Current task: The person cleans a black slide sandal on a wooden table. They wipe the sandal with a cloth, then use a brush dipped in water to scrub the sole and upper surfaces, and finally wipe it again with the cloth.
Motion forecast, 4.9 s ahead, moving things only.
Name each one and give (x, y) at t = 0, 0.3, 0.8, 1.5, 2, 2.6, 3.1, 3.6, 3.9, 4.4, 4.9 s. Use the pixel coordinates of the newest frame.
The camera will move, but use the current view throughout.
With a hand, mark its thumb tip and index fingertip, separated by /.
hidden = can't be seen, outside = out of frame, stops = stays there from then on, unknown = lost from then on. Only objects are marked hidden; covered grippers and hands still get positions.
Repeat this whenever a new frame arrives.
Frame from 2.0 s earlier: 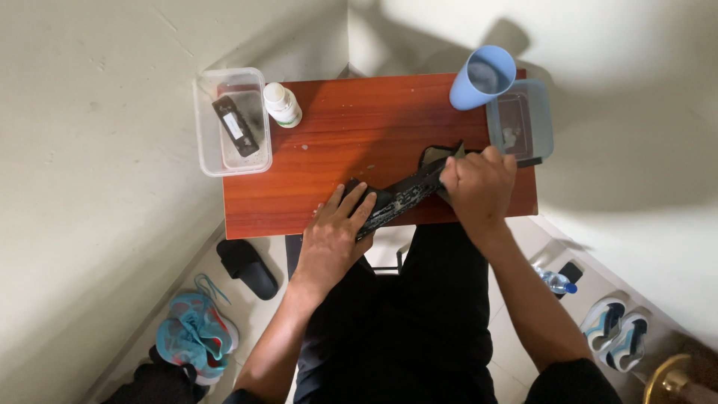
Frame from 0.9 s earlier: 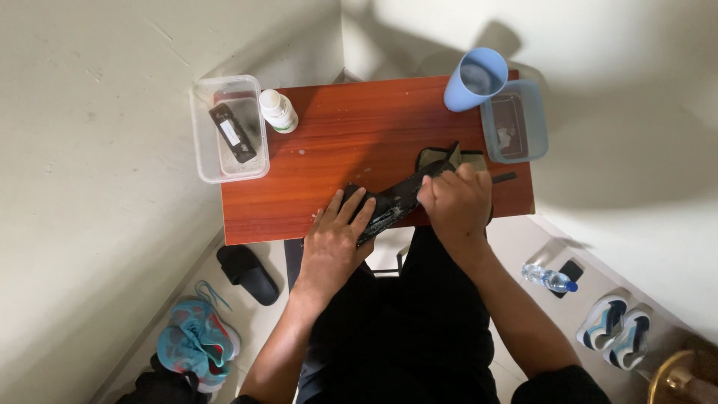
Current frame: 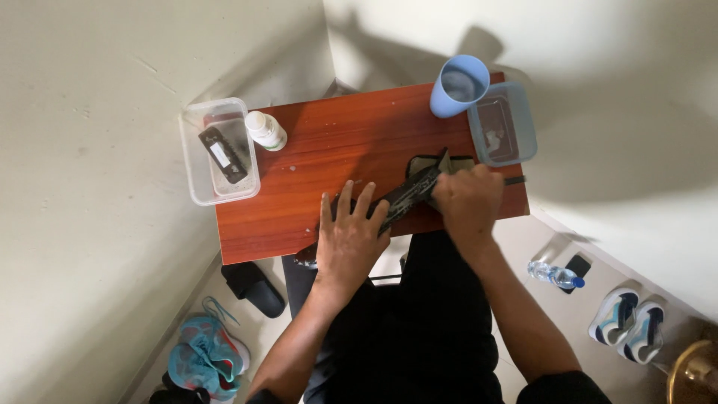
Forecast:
black slide sandal: (384, 211) (386, 209) (384, 207) (380, 208) (381, 208) (379, 209) (378, 208) (381, 208) (388, 200) (416, 189) (404, 197)
black long-handled brush: (471, 186) (491, 171) (476, 173) (468, 185) (475, 180) (441, 190) (475, 170) (486, 163) (479, 159) (487, 189) (439, 222)
left hand: (386, 232)/(385, 204) (386, 233)/(387, 208) (385, 229)/(386, 207) (385, 229)/(384, 205) (386, 228)/(378, 195) (388, 234)/(369, 191) (387, 234)/(371, 194) (383, 233)/(380, 206) (389, 224)/(382, 202) (406, 219)/(387, 212) (419, 229)/(403, 184)
right hand: (442, 176)/(453, 193) (463, 154)/(471, 178) (443, 161)/(453, 181) (444, 171)/(454, 193) (445, 168)/(455, 188) (403, 185)/(419, 204) (439, 163)/(451, 181) (463, 143)/(471, 170) (491, 149)/(479, 175) (425, 219)/(478, 133) (399, 234)/(434, 159)

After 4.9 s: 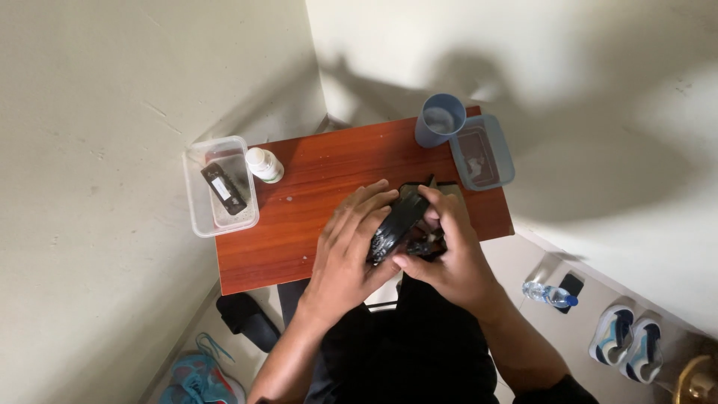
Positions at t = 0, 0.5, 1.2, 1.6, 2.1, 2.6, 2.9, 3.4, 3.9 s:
black slide sandal: (397, 222) (382, 220) (362, 246) (372, 251) (381, 249) (380, 243) (385, 237) (394, 235) (394, 233)
black long-handled brush: (431, 244) (477, 219) (437, 245) (461, 252) (478, 251) (472, 232) (475, 233) (501, 201) (506, 222)
left hand: (412, 250)/(395, 210) (407, 253)/(394, 221) (399, 296)/(376, 283) (415, 301)/(400, 288) (429, 287)/(416, 273) (425, 273)/(413, 256) (432, 263)/(420, 245) (444, 262)/(433, 242) (452, 258)/(443, 239)
right hand: (394, 256)/(422, 187) (505, 207)/(467, 211) (411, 239)/(434, 269) (434, 247)/(452, 281) (460, 237)/(465, 267) (466, 211)/(468, 241) (462, 214)/(465, 250) (471, 187)/(489, 220) (453, 216)/(475, 243)

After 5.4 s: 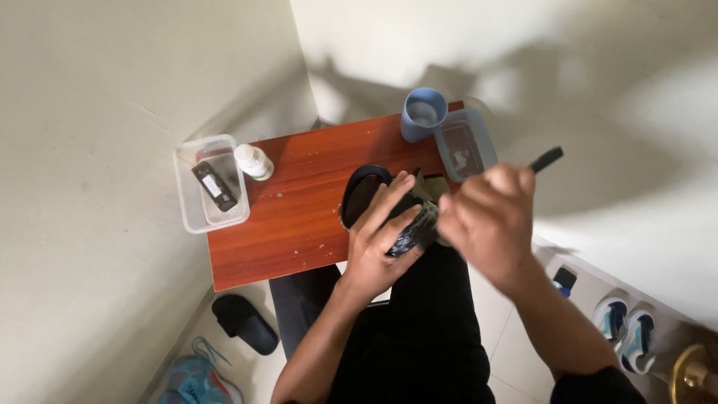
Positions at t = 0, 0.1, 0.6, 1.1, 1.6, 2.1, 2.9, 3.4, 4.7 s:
black slide sandal: (387, 211) (382, 212) (385, 228) (387, 228) (381, 228) (370, 228) (371, 228) (359, 208) (358, 207)
black long-handled brush: (488, 193) (484, 197) (499, 208) (495, 208) (450, 219) (433, 234) (463, 203) (416, 237) (430, 193)
left hand: (430, 233)/(425, 212) (430, 235)/(425, 214) (433, 260)/(430, 240) (434, 259)/(434, 241) (422, 266)/(416, 248) (407, 268)/(399, 245) (412, 264)/(405, 242) (397, 222)/(347, 180) (386, 229)/(375, 198)
right hand: (444, 195)/(465, 218) (432, 205)/(455, 226) (451, 207)/(472, 229) (464, 190)/(483, 224) (434, 194)/(450, 230) (428, 196)/(443, 234) (434, 192)/(453, 226) (384, 267)/(388, 212) (407, 182)/(419, 212)

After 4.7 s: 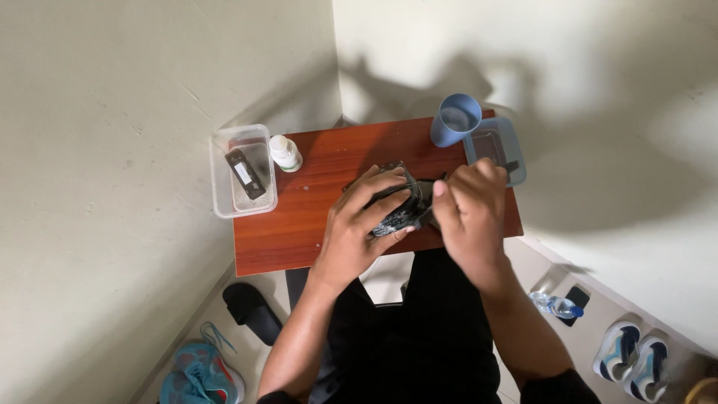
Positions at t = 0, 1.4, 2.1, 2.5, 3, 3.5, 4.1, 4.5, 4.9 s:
black slide sandal: (393, 202) (390, 208) (382, 205) (372, 208) (370, 211) (368, 213) (368, 210) (368, 207) (318, 200)
black long-handled brush: (464, 194) (475, 195) (452, 199) (425, 201) (410, 192) (435, 186) (413, 198) (408, 189) (428, 193)
left hand: (418, 226)/(412, 194) (422, 237)/(416, 210) (404, 232)/(398, 206) (393, 237)/(382, 207) (382, 244)/(372, 215) (388, 251)/(379, 219) (381, 241)/(369, 212) (384, 235)/(371, 205) (303, 241)/(276, 221)
right hand: (443, 181)/(450, 213) (459, 177)/(459, 208) (437, 180)/(442, 213) (413, 179)/(420, 215) (412, 167)/(413, 202) (417, 167)/(427, 201) (405, 170)/(413, 204) (415, 164)/(421, 195) (440, 186)/(432, 204)

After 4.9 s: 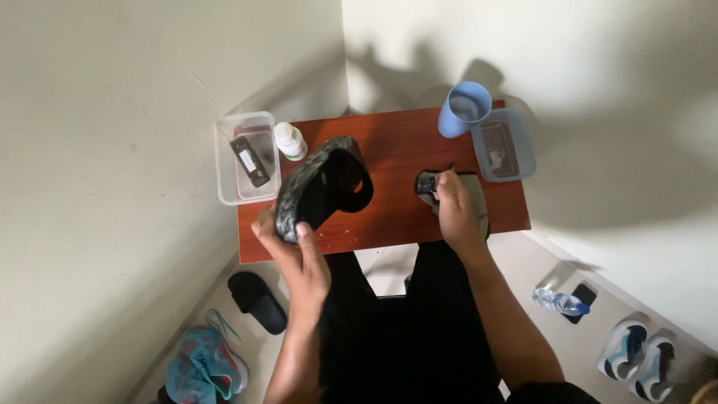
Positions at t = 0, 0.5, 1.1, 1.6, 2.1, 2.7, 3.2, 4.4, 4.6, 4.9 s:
black slide sandal: (320, 187) (372, 189) (379, 177) (379, 177) (379, 177) (377, 180) (356, 189) (373, 186) stops
black long-handled brush: (433, 184) (450, 177) (521, 112) (493, 101) stops
olive cloth with black trim: (464, 202) (464, 202) (464, 202) (464, 202) (458, 177) (441, 178) (439, 185) (415, 180) (411, 192) (409, 204)
left hand: (303, 228)/(277, 207) (368, 245)/(359, 242) (471, 235)/(474, 227) (457, 216)/(450, 197) (415, 199)/(425, 191) (355, 165)/(364, 158) (322, 180)/(326, 168) (342, 174)/(351, 157) (339, 181)/(346, 157) (337, 182)/(345, 158)
right hand: (445, 176)/(436, 195) (455, 179)/(455, 178) (510, 114)/(498, 107) (486, 112)/(477, 120) (439, 220)/(442, 189) (434, 200)/(440, 188) (458, 178)/(456, 180) (365, 272)/(361, 273) (362, 285)/(362, 290) (368, 293)/(369, 302)

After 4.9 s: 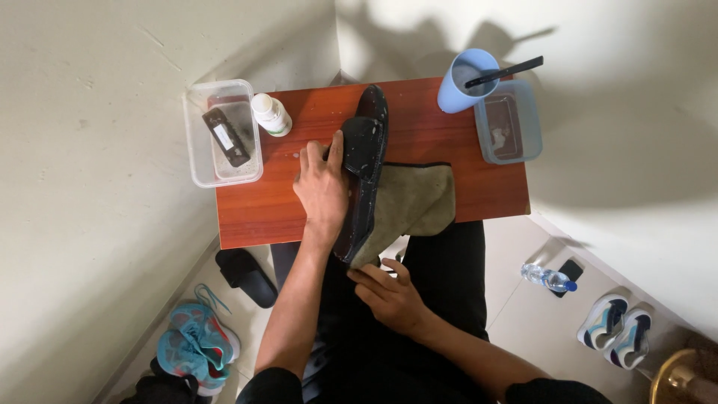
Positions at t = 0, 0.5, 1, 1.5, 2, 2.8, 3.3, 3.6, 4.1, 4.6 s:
black slide sandal: (363, 172) (358, 172) (357, 168) (392, 170) (384, 152) (389, 192) (394, 178) (390, 168) (389, 154) (390, 178)
olive cloth with black trim: (408, 204) (435, 187) (449, 174) (449, 174) (449, 174) (441, 162) (437, 160) (439, 151) (491, 123) (460, 172)
left hand: (327, 161)/(335, 135) (323, 162)/(330, 134) (323, 162)/(332, 136) (391, 231)/(385, 190) (398, 188)/(383, 171) (412, 241)/(399, 217) (426, 208)/(409, 190) (429, 192)/(413, 177) (415, 184)/(393, 167) (419, 207)/(396, 200)
right hand: (359, 284)/(360, 292) (473, 135)/(473, 132) (366, 238)/(336, 238) (424, 206)/(418, 187) (438, 216)/(444, 212) (452, 142)/(435, 133) (467, 179)/(442, 155) (458, 183)/(446, 153) (588, 104)/(571, 104) (454, 134)/(440, 118)

